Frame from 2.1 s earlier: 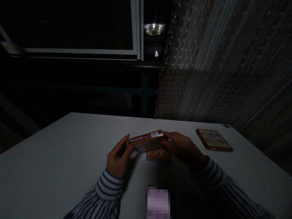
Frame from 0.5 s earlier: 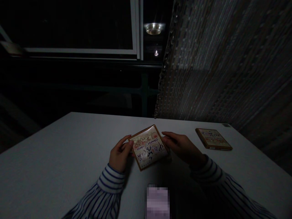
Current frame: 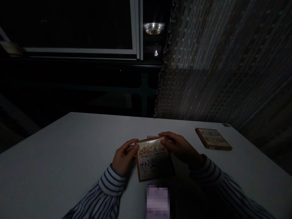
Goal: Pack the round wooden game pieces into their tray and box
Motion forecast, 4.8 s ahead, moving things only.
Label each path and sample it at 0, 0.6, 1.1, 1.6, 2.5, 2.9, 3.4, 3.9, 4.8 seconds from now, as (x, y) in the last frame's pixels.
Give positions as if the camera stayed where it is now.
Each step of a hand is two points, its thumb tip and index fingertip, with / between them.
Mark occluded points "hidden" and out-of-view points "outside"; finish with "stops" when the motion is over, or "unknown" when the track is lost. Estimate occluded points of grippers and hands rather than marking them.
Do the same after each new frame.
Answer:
Chinese chess box lid: (154, 159) (154, 160) (144, 145) (143, 143) (151, 140) (151, 143) (151, 149) (152, 152) (147, 142)
left hand: (140, 146)/(139, 141) (140, 147)/(140, 143) (130, 140)/(128, 139) (131, 141)/(129, 140) (139, 145)/(135, 143) (138, 145)/(138, 145) (138, 145)/(138, 144) (140, 147)/(139, 145) (136, 143)/(133, 141)
right hand: (162, 141)/(158, 137) (162, 139)/(158, 135) (162, 140)/(159, 134) (163, 141)/(157, 136) (166, 133)/(165, 132) (167, 134)/(164, 133) (165, 136)/(162, 134) (165, 137)/(161, 134) (164, 138)/(161, 131)

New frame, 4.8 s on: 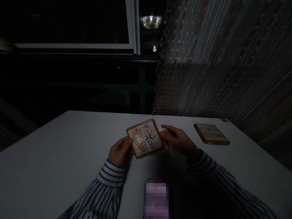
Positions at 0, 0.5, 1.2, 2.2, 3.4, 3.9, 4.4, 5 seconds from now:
Chinese chess box lid: (145, 138) (143, 135) (147, 136) (151, 141) (150, 148) (149, 141) (152, 134) (148, 133)
left hand: (134, 139)/(131, 138) (134, 139)/(130, 138) (136, 141)/(132, 139) (140, 145)/(137, 140) (134, 139)/(132, 136) (135, 139)/(131, 134) (141, 144)/(139, 140) (136, 141)/(137, 139)
right hand: (162, 134)/(160, 127) (160, 137)/(157, 131) (163, 134)/(158, 129) (165, 134)/(160, 128) (162, 138)/(159, 129) (162, 139)/(158, 131) (163, 134)/(162, 127) (162, 142)/(159, 129)

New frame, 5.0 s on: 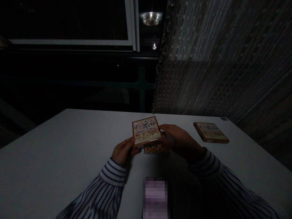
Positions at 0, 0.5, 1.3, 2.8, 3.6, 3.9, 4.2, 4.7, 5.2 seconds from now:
Chinese chess box lid: (147, 131) (147, 131) (149, 132) (160, 124) (158, 123) stops
left hand: (136, 139)/(136, 137) (136, 140)/(137, 138) (140, 145)/(136, 133) (149, 124)/(151, 119) (148, 122)/(149, 116) (147, 121)/(149, 116) (147, 121)/(148, 116) stops
right hand: (161, 140)/(158, 127) (161, 141)/(156, 134) (162, 139)/(160, 132) (173, 130)/(171, 121) (172, 124)/(168, 117) (171, 123)/(168, 117) (170, 123)/(167, 117) stops

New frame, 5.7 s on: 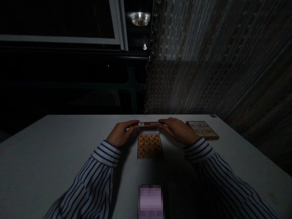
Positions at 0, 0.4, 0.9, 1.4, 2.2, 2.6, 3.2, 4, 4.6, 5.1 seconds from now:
Chinese chess box lid: (149, 126) (149, 126) (149, 127) (149, 128) (150, 130) (151, 131) (151, 132) (151, 137) (150, 139) (150, 140)
left hand: (138, 126)/(140, 121) (139, 127)/(140, 122) (139, 128)/(140, 123) (139, 129)/(140, 125) (138, 131)/(141, 128) (139, 132)/(141, 128) (139, 134)/(141, 130) (139, 140)/(142, 136) (138, 143)/(141, 137) (138, 146)/(141, 139)
right hand: (162, 127)/(158, 121) (162, 127)/(158, 122) (162, 128)/(158, 123) (162, 130)/(159, 124) (163, 132)/(159, 127) (163, 132)/(159, 128) (164, 133)/(160, 129) (163, 139)/(160, 135) (164, 143)/(161, 138) (164, 147)/(161, 141)

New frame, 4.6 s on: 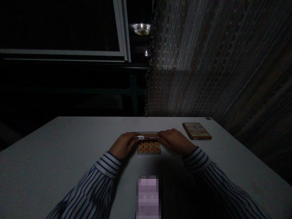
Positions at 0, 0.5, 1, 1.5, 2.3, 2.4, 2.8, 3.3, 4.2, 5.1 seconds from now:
Chinese chess box lid: (148, 136) (148, 137) (148, 138) (148, 138) (148, 140) (148, 140) (148, 141) stops
left hand: (138, 140)/(140, 135) (138, 142)/(140, 137) (138, 144)/(141, 139) (138, 145)/(141, 140) (137, 149)/(140, 143) (138, 149)/(140, 143) (138, 150)/(140, 144) (138, 151)/(140, 146) (138, 152)/(140, 149) (140, 154)/(140, 148)
right hand: (160, 140)/(158, 136) (160, 143)/(158, 138) (160, 145)/(158, 140) (160, 147)/(158, 141) (160, 149)/(159, 144) (161, 148)/(159, 144) (161, 150)/(159, 147) (161, 151)/(158, 148) (160, 150)/(158, 150) (160, 151)/(158, 151)

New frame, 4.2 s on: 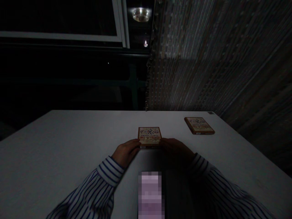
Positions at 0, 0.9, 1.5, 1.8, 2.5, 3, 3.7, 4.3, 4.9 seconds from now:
left hand: (139, 148)/(141, 144) (141, 149)/(142, 143) (141, 149)/(142, 142) (141, 150)/(142, 143) (141, 150)/(142, 143) (148, 141)/(147, 132) (147, 141)/(148, 133) (147, 134)/(147, 128) (146, 135)/(147, 128)
right hand: (163, 146)/(160, 146) (163, 146)/(161, 146) (163, 149)/(159, 144) (163, 149)/(159, 144) (163, 148)/(159, 142) (162, 148)/(159, 142) (153, 138)/(150, 130) (152, 138)/(148, 129) (150, 136)/(148, 126)

